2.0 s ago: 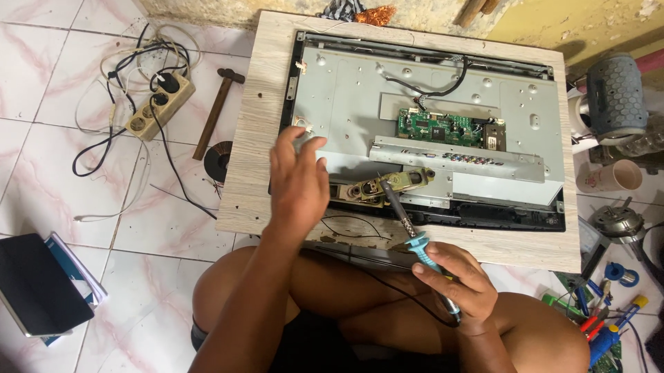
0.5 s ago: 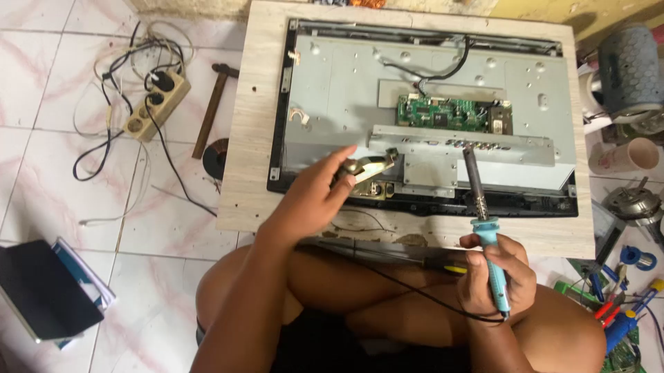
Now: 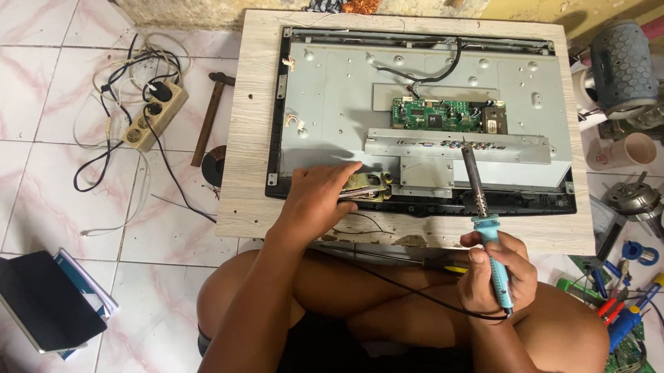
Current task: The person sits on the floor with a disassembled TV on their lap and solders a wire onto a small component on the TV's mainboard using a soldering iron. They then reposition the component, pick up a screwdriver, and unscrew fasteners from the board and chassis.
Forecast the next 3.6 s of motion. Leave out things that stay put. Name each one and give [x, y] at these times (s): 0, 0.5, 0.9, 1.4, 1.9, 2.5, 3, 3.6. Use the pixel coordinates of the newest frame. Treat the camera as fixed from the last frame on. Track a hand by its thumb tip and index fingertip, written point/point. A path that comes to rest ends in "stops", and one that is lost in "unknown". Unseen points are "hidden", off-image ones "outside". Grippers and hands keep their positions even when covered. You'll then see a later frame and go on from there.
light blue soldering iron: [485, 225] [487, 225] [494, 222] [495, 219] [469, 222] [454, 226] [453, 225] [436, 224]
pair of small metal TV speakers: [360, 186] [335, 146] [313, 138] [378, 224] [375, 226] [377, 220] [378, 223] [359, 212]
left hand: [354, 205]/[357, 162] [344, 169]/[330, 139] [317, 151]/[314, 134] [366, 238]/[381, 215] [358, 232]/[375, 207] [365, 236]/[370, 207] [373, 240]/[376, 195] [426, 287]/[424, 255]
right hand: [475, 250]/[496, 248] [477, 250]/[495, 245] [476, 251]/[488, 239] [476, 250]/[490, 238] [455, 244]/[466, 238] [436, 243]/[444, 243] [435, 245]/[444, 243] [418, 257]/[424, 236]

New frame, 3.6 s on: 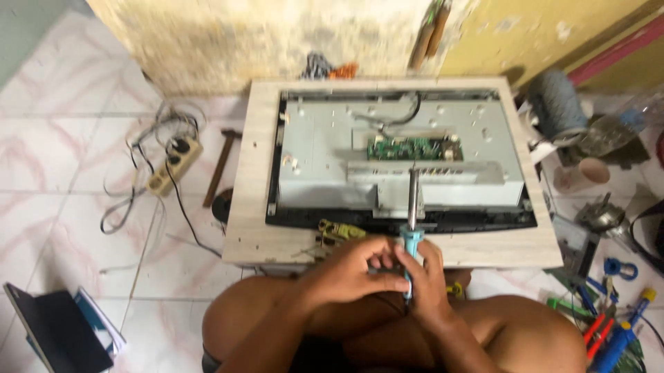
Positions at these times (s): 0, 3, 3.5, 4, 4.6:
light blue soldering iron: [411, 238] [229, 144] [242, 150] stops
pair of small metal TV speakers: [340, 232] [340, 232] [340, 232] [349, 223] [366, 232]
left hand: [401, 287]/[398, 262] [233, 163]/[231, 164] [229, 153]/[219, 150] [338, 223]/[340, 205] [355, 240]/[361, 217]

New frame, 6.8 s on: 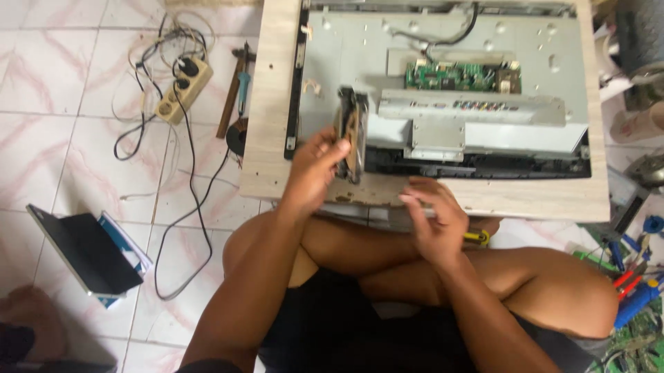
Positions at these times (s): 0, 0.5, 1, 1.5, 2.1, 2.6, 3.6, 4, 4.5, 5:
pair of small metal TV speakers: [351, 135] [416, 180] [642, 167] outside outside outside stops
long screwdriver with yellow and black handle: [470, 237] [470, 237] [470, 237] [470, 237] [470, 237] [470, 237] [462, 235] [463, 239] [463, 238] [564, 217]
disassembled flat-screen TV with green mainboard: [438, 83] [438, 83] [438, 83] [438, 83] [438, 83] [438, 83] [446, 84] [451, 86] [450, 86] [440, 98]
left hand: [346, 147]/[345, 136] [403, 191]/[407, 173] [397, 181]/[402, 162] [398, 173]/[399, 161] [390, 169]/[390, 160] [383, 167]/[378, 159] [385, 173]/[384, 164] [395, 185]/[399, 168] [393, 180]/[398, 164] [390, 194]/[394, 179]
right hand: [404, 200]/[403, 197] [402, 202]/[414, 178] [602, 199]/[618, 190] outside outside outside [478, 246]/[476, 229] [480, 245]/[470, 233] [480, 251]/[481, 227] [594, 217]/[592, 196]

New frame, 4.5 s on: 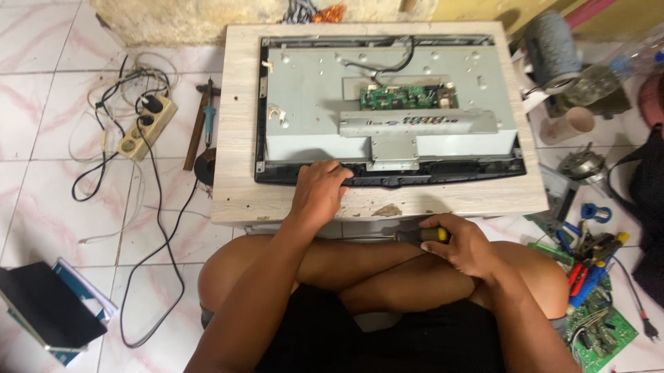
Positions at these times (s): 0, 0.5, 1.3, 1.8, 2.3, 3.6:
long screwdriver with yellow and black handle: [410, 236] [476, 211] [506, 207] [505, 210] [506, 209] [493, 204]
disassembled flat-screen TV with green mainboard: [386, 107] [378, 118] [377, 121] [375, 119] [376, 118] [368, 121]
left hand: [347, 189]/[350, 175] [345, 202]/[347, 189] [363, 194]/[356, 149] [358, 191]/[356, 146] [362, 187]/[354, 146] [366, 193]/[358, 151]
right hand: [427, 247]/[426, 227] [506, 207]/[503, 190] [552, 190]/[535, 184] [550, 195]/[536, 188] [548, 189]/[534, 184] [538, 180]/[520, 175]

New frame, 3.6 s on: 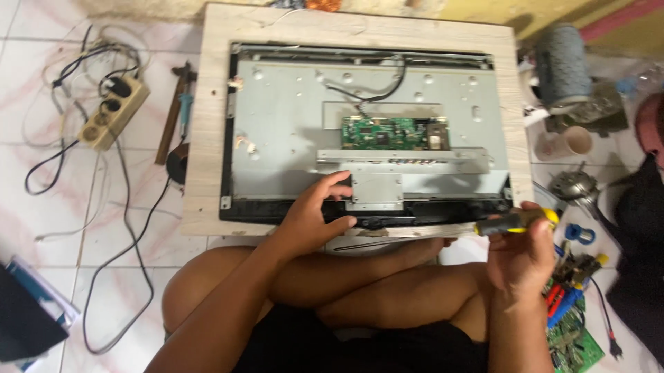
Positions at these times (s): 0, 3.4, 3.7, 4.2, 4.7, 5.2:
long screwdriver with yellow and black handle: [492, 226] [650, 199] [646, 200] [646, 187] [642, 104] [639, 82]
disassembled flat-screen TV with green mainboard: [363, 137] [339, 141] stops
left hand: [354, 224]/[349, 172] [328, 147]/[330, 113] stops
right hand: [547, 226]/[528, 213] outside outside outside outside outside

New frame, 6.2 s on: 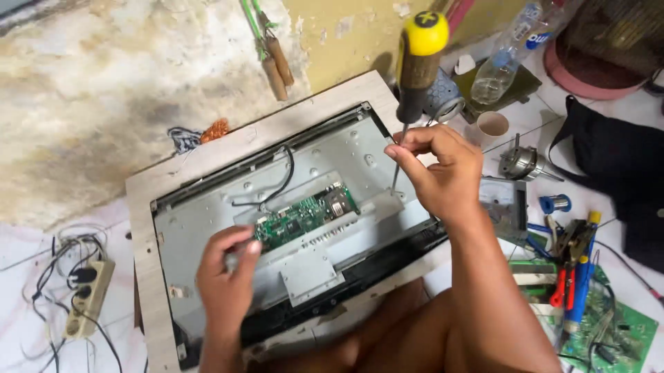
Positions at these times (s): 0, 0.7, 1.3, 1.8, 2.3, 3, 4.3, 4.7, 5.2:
long screwdriver with yellow and black handle: [410, 109] [417, 85] [411, 111] [418, 115] [423, 96] [420, 91] [432, 65] [413, 60] [418, 53]
left hand: [264, 241]/[253, 227] [460, 76]/[411, 5] [485, 40]/outside [516, 54]/outside [483, 36]/outside [481, 43]/outside [525, 41]/outside [495, 57]/outside [509, 46]/outside
right hand: [394, 142]/[407, 141] [399, 157]/[403, 139] [395, 157]/[397, 142] [391, 158]/[400, 147] [393, 152]/[397, 138] [395, 148]/[391, 135] [394, 144]/[402, 141] [389, 152]/[397, 140] [387, 156]/[392, 144]

